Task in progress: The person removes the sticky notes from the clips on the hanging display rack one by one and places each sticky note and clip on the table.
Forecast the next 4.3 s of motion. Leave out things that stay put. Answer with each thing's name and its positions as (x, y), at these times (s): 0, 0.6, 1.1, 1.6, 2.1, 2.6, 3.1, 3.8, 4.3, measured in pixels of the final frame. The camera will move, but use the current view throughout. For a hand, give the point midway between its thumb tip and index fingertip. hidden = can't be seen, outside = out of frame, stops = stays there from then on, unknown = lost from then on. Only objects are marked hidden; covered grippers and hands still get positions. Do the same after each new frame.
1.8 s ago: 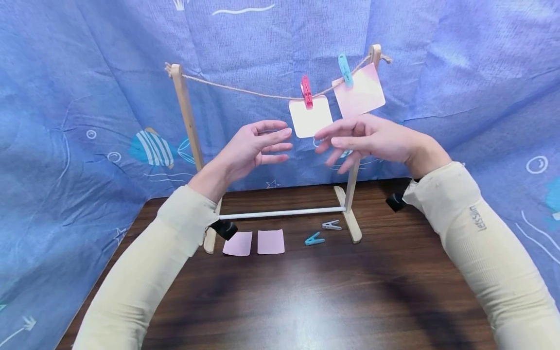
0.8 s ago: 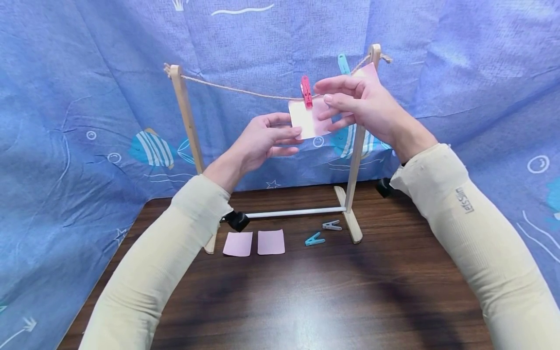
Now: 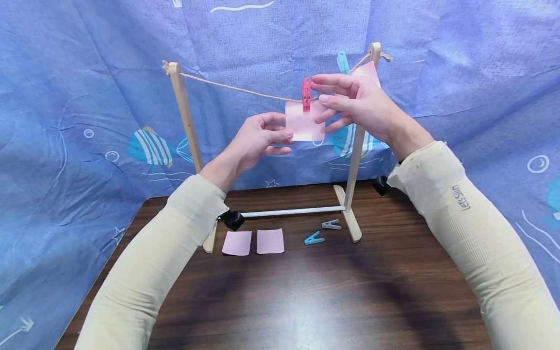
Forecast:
pink sticky note: (305, 122) (300, 125) (299, 126) (296, 124) (293, 124) stops
red clothespin: (306, 95) (301, 99) (302, 100) (299, 99) (300, 101) stops
left hand: (293, 126) (287, 128) (287, 129) (283, 127) (283, 126) (282, 126) stops
right hand: (317, 89) (310, 88) (303, 88) (298, 87) (301, 94) (299, 98) (302, 102) (305, 106) (307, 99)

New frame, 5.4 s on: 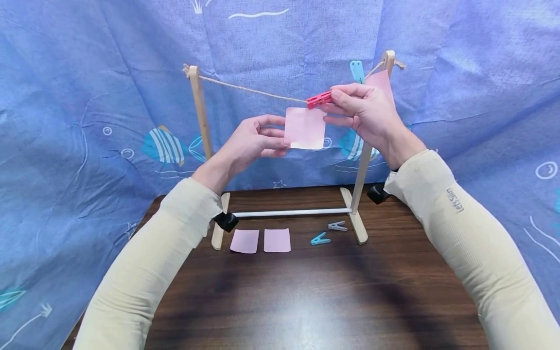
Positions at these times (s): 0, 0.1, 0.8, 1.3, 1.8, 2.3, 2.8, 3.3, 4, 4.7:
pink sticky note: (304, 128) (304, 129) (297, 133) (297, 154) (282, 182) (265, 212) (253, 241) (242, 253) (241, 268) (244, 273)
red clothespin: (320, 99) (323, 96) (327, 114) (327, 140) (327, 175) (338, 209) (343, 228) (345, 240) (347, 247) (346, 250)
left hand: (288, 132) (287, 132) (282, 136) (280, 160) (263, 186) (248, 217) (239, 244) (227, 255) (223, 267) (221, 265)
right hand: (333, 91) (337, 87) (341, 104) (338, 130) (336, 173) (346, 211) (351, 230) (352, 241) (354, 248) (354, 251)

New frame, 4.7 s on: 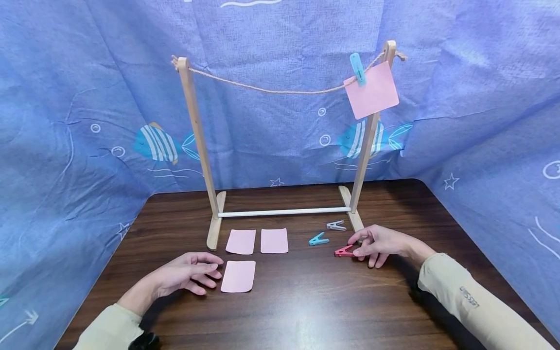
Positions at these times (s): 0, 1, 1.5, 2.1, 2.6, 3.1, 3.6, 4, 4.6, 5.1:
left hand: (216, 268) (220, 264) (225, 259) (229, 253) (240, 243) (253, 219) (268, 198) (284, 179) (302, 132) (299, 111)
right hand: (353, 252) (355, 242) (355, 237) (358, 233) (352, 224) (347, 212) (344, 202) (344, 188) (351, 143) (378, 90)

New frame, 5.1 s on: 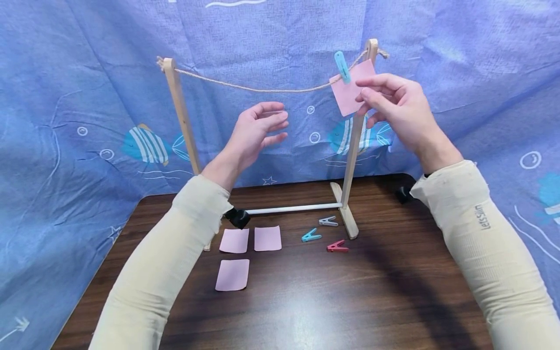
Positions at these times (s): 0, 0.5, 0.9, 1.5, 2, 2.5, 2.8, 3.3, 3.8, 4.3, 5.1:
pink sticky note: (353, 87) (353, 87) (353, 87) (353, 87) (347, 91) (340, 96) (329, 99) (322, 105) (321, 106) (317, 107) (315, 107)
light blue clothespin: (342, 67) (342, 67) (342, 67) (342, 67) (342, 65) (340, 71) (331, 75) (327, 79) (328, 82) (332, 89) (330, 89)
left hand: (286, 109) (295, 104) (314, 101) (338, 98) (344, 97) (334, 99) (323, 102) (315, 106) (314, 108) stops
right hand: (361, 88) (372, 67) (369, 67) (363, 74) (357, 78) (357, 69) (352, 66) (332, 68) (326, 76) (338, 88) (340, 88)

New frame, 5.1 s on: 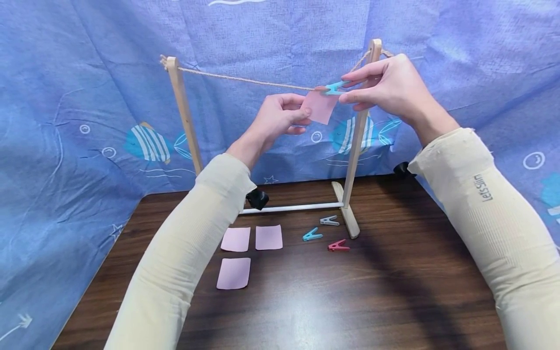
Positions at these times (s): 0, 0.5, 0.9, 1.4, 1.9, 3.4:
pink sticky note: (318, 106) (319, 107) (321, 108) (322, 109) (323, 110) (311, 122)
light blue clothespin: (333, 88) (333, 89) (332, 89) (332, 89) (332, 88) (341, 104)
left hand: (313, 106) (313, 109) (313, 110) (312, 111) (310, 112) (297, 126)
right hand: (343, 87) (345, 87) (345, 86) (346, 83) (344, 82) (356, 100)

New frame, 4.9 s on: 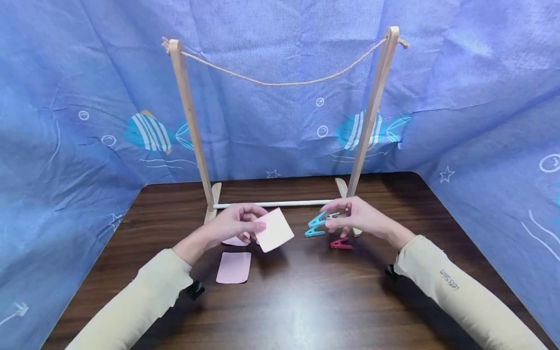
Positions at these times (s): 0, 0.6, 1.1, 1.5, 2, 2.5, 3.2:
pink sticky note: (273, 229) (270, 262) (272, 261) stops
light blue clothespin: (319, 221) (319, 242) (318, 246) (317, 246) (318, 250) stops
left hand: (266, 224) (266, 253) (265, 254) (265, 250) (266, 247) (268, 244) (263, 233)
right hand: (325, 220) (322, 241) (321, 245) (322, 245) (323, 249) (324, 246) (329, 239)

